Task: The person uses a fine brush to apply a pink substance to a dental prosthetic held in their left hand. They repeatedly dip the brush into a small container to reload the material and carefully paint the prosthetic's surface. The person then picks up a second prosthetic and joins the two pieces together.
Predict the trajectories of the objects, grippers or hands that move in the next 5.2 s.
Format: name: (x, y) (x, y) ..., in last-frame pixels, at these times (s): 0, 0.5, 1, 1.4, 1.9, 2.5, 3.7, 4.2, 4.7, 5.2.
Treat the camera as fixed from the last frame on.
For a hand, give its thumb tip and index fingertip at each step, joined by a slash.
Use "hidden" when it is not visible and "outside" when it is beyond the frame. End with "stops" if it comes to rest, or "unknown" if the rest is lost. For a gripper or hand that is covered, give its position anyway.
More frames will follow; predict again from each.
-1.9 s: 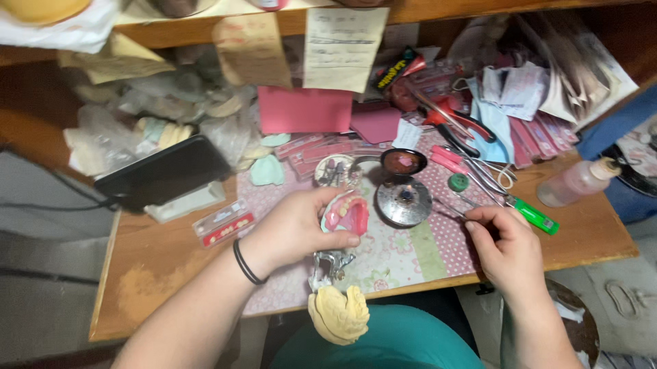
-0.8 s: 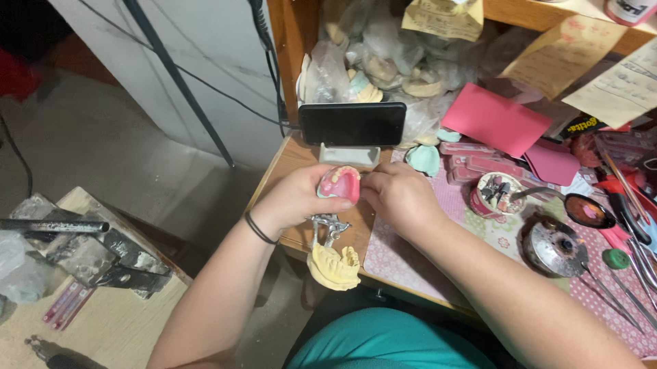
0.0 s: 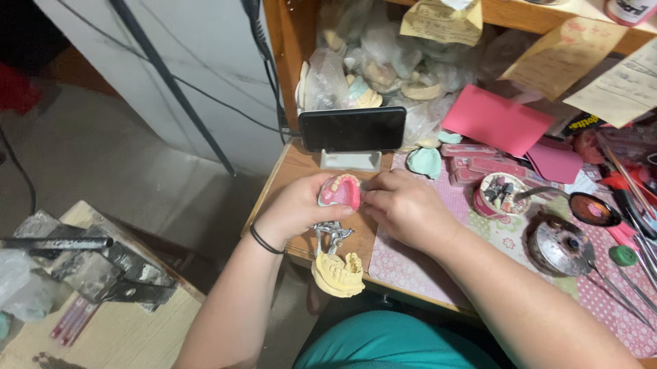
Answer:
hinged dental articulator with pink wax denture and yellow cast: (337, 236) (336, 237) (332, 241) (381, 255) (445, 277) (451, 274) (459, 268) stops
tiny artificial tooth: hidden hidden hidden (496, 247) (524, 259) (531, 262) (525, 266) stops
left hand: (355, 214)/(350, 184) (357, 220)/(351, 189) (353, 225)/(349, 192) (413, 242)/(411, 214) (482, 287)/(481, 261) (482, 279)/(487, 260) (492, 269)/(488, 244) stops
right hand: (366, 209)/(366, 200) (364, 211)/(370, 202) (398, 194)/(405, 186) (508, 257)/(500, 251) (531, 265)/(538, 258) (535, 268)/(540, 261) (574, 281)/(577, 277) (576, 318)/(585, 283) (598, 335)/(566, 292) (585, 333)/(638, 294)

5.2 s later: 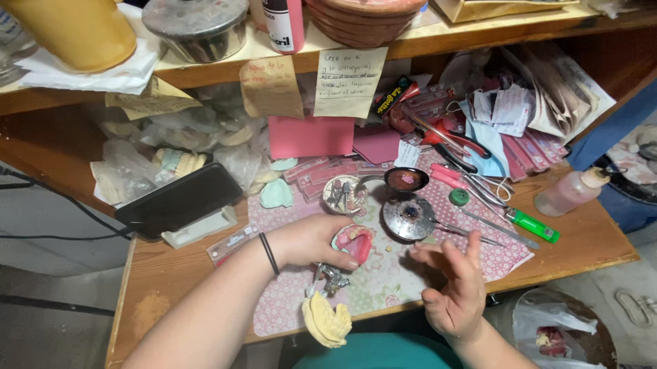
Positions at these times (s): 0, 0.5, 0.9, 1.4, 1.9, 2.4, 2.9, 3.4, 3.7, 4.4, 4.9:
thin metal wax spatula: (468, 234) (468, 234) (468, 234) (464, 232) (466, 240) (472, 223) (465, 203) (402, 254) (393, 263) (393, 270) (436, 236)
right hand: (425, 295)/(446, 242) (421, 299)/(409, 268) (430, 301)/(425, 258) (464, 240)/(471, 236) (447, 249)/(467, 228) (473, 220)/(457, 214) (467, 200)/(456, 195) (411, 259)/(400, 250) (398, 272)/(389, 261) (396, 278)/(384, 268) (439, 242)/(432, 232)

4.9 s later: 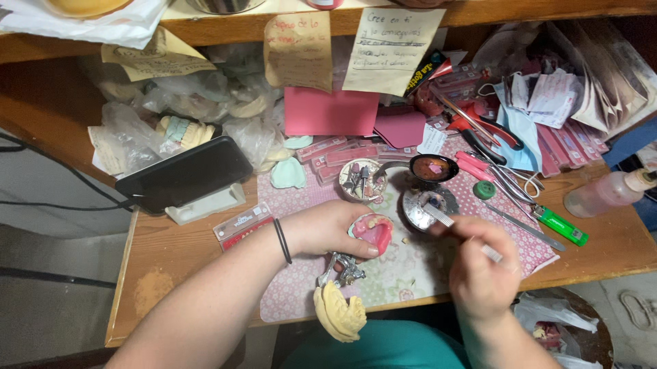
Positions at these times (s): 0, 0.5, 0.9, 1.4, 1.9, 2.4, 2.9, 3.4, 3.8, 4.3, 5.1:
hinged dental articulator with pink wax denture and yellow cast: (347, 273) (378, 284) (370, 279) (370, 276) (370, 275) (369, 274) (367, 278) (364, 276) (358, 277) (354, 278) (343, 285)
thin metal wax spatula: (462, 233) (494, 199) (495, 215) (421, 258) (425, 262) (427, 255) (507, 204) (516, 212) (488, 225) (495, 226) (495, 226)
tiny artificial tooth: (404, 240) (404, 240) (404, 240) (404, 240) (404, 240) (404, 240) (404, 240) (404, 240) (404, 240) (397, 235) (383, 235)
left hand: (376, 255)/(371, 237) (407, 254)/(400, 238) (398, 249)/(391, 235) (390, 249)/(390, 237) (388, 250)/(390, 238) (391, 247)/(389, 236) (390, 249)/(388, 239) (387, 250)/(384, 239) (387, 254)/(383, 242) (386, 259)/(385, 243) (378, 275)/(387, 252)
right hand: (467, 240)/(460, 229) (501, 197)/(485, 190) (503, 216)/(484, 207) (430, 270)/(416, 257) (431, 274)/(416, 260) (437, 267)/(423, 256) (507, 206)/(501, 198) (510, 238)/(509, 207) (495, 233)/(489, 225) (410, 248)/(399, 237) (386, 241)/(386, 228)

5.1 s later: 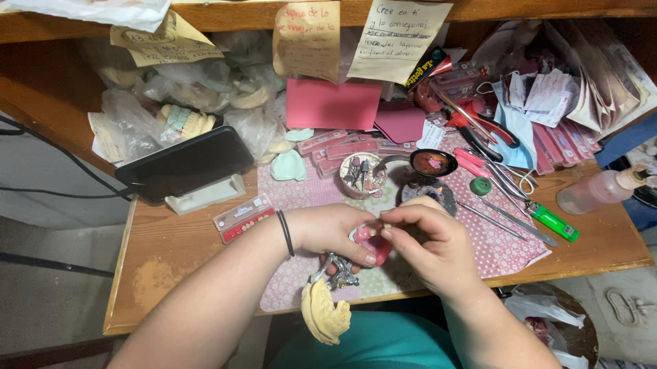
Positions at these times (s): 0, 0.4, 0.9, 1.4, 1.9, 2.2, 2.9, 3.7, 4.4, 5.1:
hinged dental articulator with pink wax denture and yellow cast: (342, 275) (338, 275) (339, 275) (338, 275) (338, 275) (338, 276) (350, 231) (375, 252) (412, 240) (408, 241)
tiny artificial tooth: (383, 227) (367, 238) (365, 238) (365, 238) (364, 239) (365, 239) hidden hidden hidden hidden
left hand: (377, 265)/(386, 244) (375, 267)/(372, 255) (375, 268)/(362, 249) (374, 270)/(361, 251) (372, 271)/(359, 252) (372, 270)/(360, 252) (367, 203)/(367, 174) (361, 217)/(380, 207) (385, 250)/(385, 245) (380, 245)/(388, 239)
right hand: (386, 232)/(386, 219) (365, 242)/(365, 231) (363, 243)/(362, 231) (362, 244)/(361, 233) (362, 246)/(361, 233) (362, 244)/(362, 233) (363, 279)/(404, 219) (366, 293)/(380, 205) (393, 281)/(416, 198) (391, 281)/(412, 199)

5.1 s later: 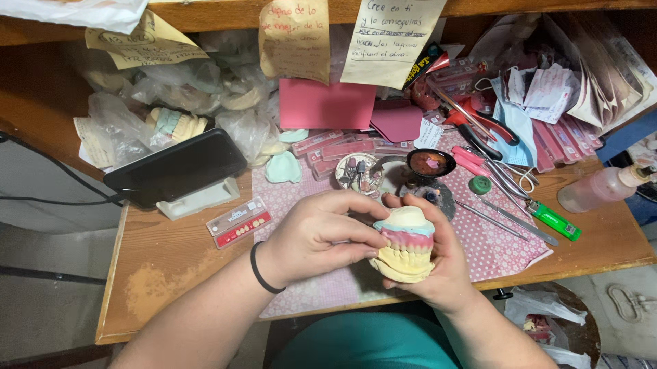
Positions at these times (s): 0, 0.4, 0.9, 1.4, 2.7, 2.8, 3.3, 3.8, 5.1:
hinged dental articulator with pink wax denture and yellow cast: (404, 244) (404, 246) (403, 247) (405, 248) (399, 249) (390, 250) (374, 226) (370, 224) (366, 201)
thin metal wax spatula: (491, 220) (491, 220) (491, 220) (491, 220) (491, 220) (491, 220) (491, 220) (491, 220) (450, 237)
left hand: (376, 249)/(384, 243) (375, 252)/(383, 244) (376, 253)/(381, 245) (376, 253)/(382, 247) (372, 264)/(400, 211) (352, 261)/(397, 214) (366, 290)/(358, 218) (384, 258)/(365, 191) (380, 236)/(367, 166)
right hand: (388, 285)/(409, 200) (389, 287)/(408, 201) (388, 288)/(408, 202) (391, 291)/(410, 203) (393, 293)/(413, 206) (392, 298)/(400, 207) (367, 273)/(399, 204) (418, 266)/(423, 217) (438, 231)/(452, 224)

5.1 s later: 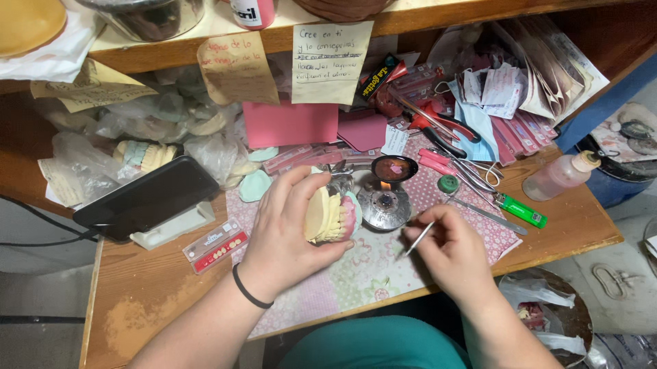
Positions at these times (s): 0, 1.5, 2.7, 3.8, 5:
hinged dental articulator with pink wax denture and yellow cast: (331, 212) (332, 216) (343, 234) (338, 224) (340, 226)
thin metal wax spatula: (420, 238) (442, 207) (425, 233) (441, 206) (446, 209)
left hand: (348, 244)/(326, 178) (349, 250)/(332, 183) (360, 273)/(342, 195) (357, 265)/(337, 187) (356, 267)/(338, 188)
right hand: (409, 233)/(421, 225) (453, 199)/(433, 200) (444, 233)/(428, 228) (454, 197)/(437, 200) (462, 203)/(443, 205)

